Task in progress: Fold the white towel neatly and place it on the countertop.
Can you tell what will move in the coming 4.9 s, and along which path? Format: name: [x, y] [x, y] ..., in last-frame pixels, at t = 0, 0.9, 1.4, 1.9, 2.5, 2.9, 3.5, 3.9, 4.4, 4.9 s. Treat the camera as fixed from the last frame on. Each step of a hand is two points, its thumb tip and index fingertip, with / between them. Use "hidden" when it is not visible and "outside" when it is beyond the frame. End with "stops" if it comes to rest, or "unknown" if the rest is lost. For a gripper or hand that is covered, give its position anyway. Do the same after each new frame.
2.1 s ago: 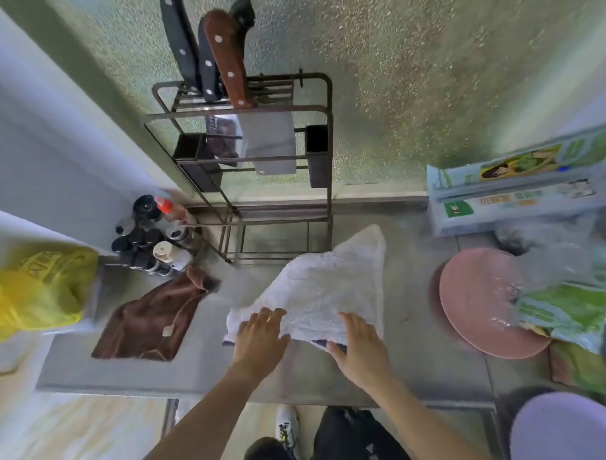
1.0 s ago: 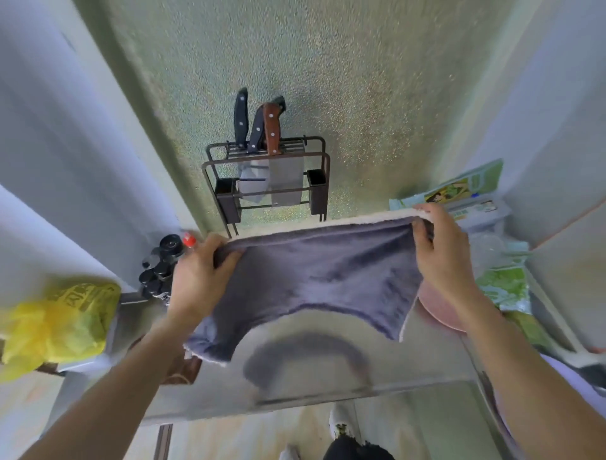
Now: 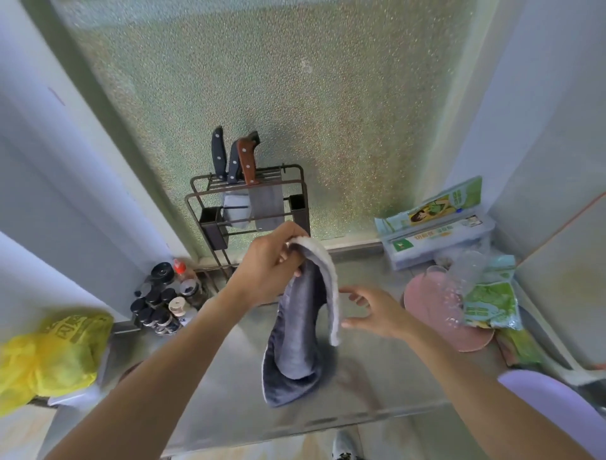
white towel with grey-purple reverse side: [301, 327] [296, 288] [313, 304] [319, 313] [321, 317] [321, 316] [312, 306] [310, 350] [316, 359] [313, 357]
left hand: [292, 253]/[305, 245] [155, 132]/[142, 143] [227, 250]/[234, 237] [264, 323]/[272, 320] [279, 363]/[283, 351] [270, 357]/[278, 352] [238, 298]/[240, 290] [240, 325]/[239, 319] [265, 360]/[249, 358] [258, 375]/[254, 365]
right hand: [341, 326]/[339, 292] [387, 188]/[397, 193] [366, 236]/[372, 231] [372, 306]/[370, 299] [371, 347]/[370, 338] [379, 344]/[372, 336] [382, 285]/[378, 276] [376, 316]/[376, 302] [373, 344]/[384, 346] [358, 363]/[359, 356]

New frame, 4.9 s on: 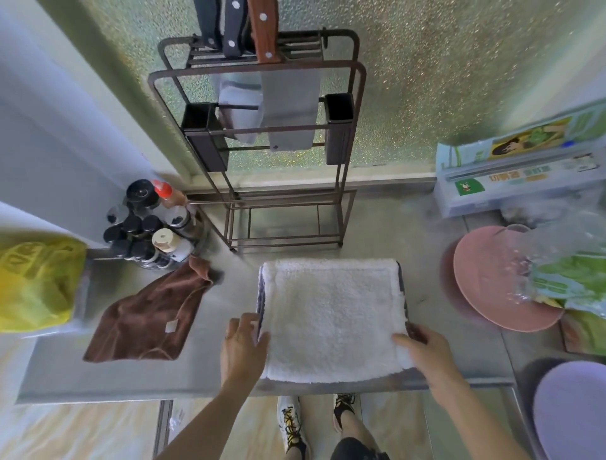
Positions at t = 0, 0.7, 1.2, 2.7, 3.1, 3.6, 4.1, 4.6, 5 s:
white towel with grey-purple reverse side: [333, 321] [287, 318] [296, 324] [290, 322] [286, 332] [281, 336] [282, 336] [282, 333] [288, 341]
left hand: [266, 334]/[261, 322] [257, 330]/[253, 305] [273, 323]/[269, 298] [270, 329]/[260, 305] [258, 307]/[260, 312] [242, 326]/[264, 320] [268, 349]/[264, 316] [271, 341]/[253, 305] [264, 342]/[260, 346]
right hand: [393, 339]/[394, 329] [287, 329]/[287, 304] [282, 306]/[287, 278] [301, 318]/[305, 298] [326, 327]/[316, 327] [279, 346]/[274, 316] [294, 341]/[300, 308] [296, 339]/[308, 302] [312, 337]/[315, 334]

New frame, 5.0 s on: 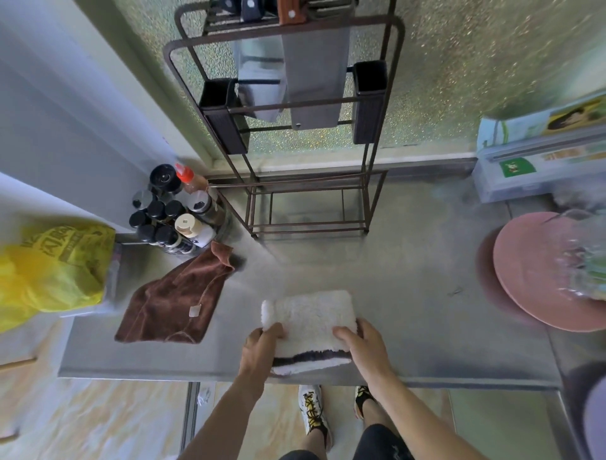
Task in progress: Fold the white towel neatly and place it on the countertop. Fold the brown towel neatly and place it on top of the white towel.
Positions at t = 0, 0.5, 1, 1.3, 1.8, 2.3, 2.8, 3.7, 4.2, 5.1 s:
white towel with grey-purple reverse side: [310, 331] [438, 228] [415, 190] [406, 192] [414, 196] stops
brown towel: [176, 301] [176, 301] [176, 301] [176, 301] [176, 301] [176, 301] [179, 295] [300, 265] [359, 309] [355, 315]
left hand: [285, 332]/[281, 336] [427, 229]/[415, 216] [403, 197]/[410, 162] [414, 205]/[410, 177] [402, 242]/[405, 210] [193, 322]/[184, 309] [187, 332]/[179, 322] [180, 222]/[182, 215] [271, 353]/[270, 356] [299, 287]/[307, 285]
right hand: [334, 329]/[337, 326] [469, 231]/[465, 227] [441, 187]/[452, 177] [424, 202]/[426, 182] [411, 233]/[416, 213] [230, 306]/[240, 284] [229, 273]/[219, 265] [419, 217]/[425, 209] [459, 384]/[458, 379] [415, 295]/[419, 296]

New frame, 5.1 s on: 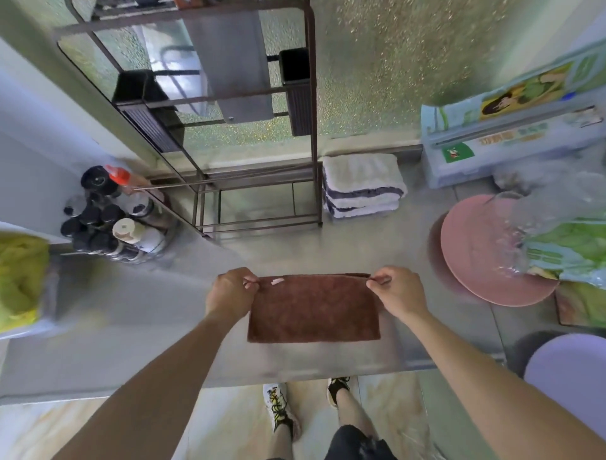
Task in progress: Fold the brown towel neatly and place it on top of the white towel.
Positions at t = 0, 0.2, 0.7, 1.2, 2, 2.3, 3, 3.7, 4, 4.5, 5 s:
brown towel: [313, 308] [314, 308] [316, 305] [287, 308] [269, 285] [272, 284] [280, 285] [383, 179] [363, 170] [362, 175] [353, 187]
left hand: [251, 285]/[259, 283] [253, 283]/[253, 279] [254, 316]/[252, 298] [284, 372]/[291, 356] [236, 287]/[240, 294] [233, 268]/[236, 277] [261, 280]/[257, 281] [361, 183]/[371, 158] [346, 177]/[347, 155] [360, 170]/[356, 146] [349, 195]/[343, 179]
right hand: [368, 284]/[371, 284] [368, 282]/[376, 275] [358, 325]/[366, 327] [288, 366]/[295, 373] [291, 296]/[282, 279] [279, 261]/[284, 252] [292, 287]/[297, 288] [413, 185]/[414, 158] [390, 178]/[384, 153] [378, 166]/[379, 150] [365, 185]/[371, 164]

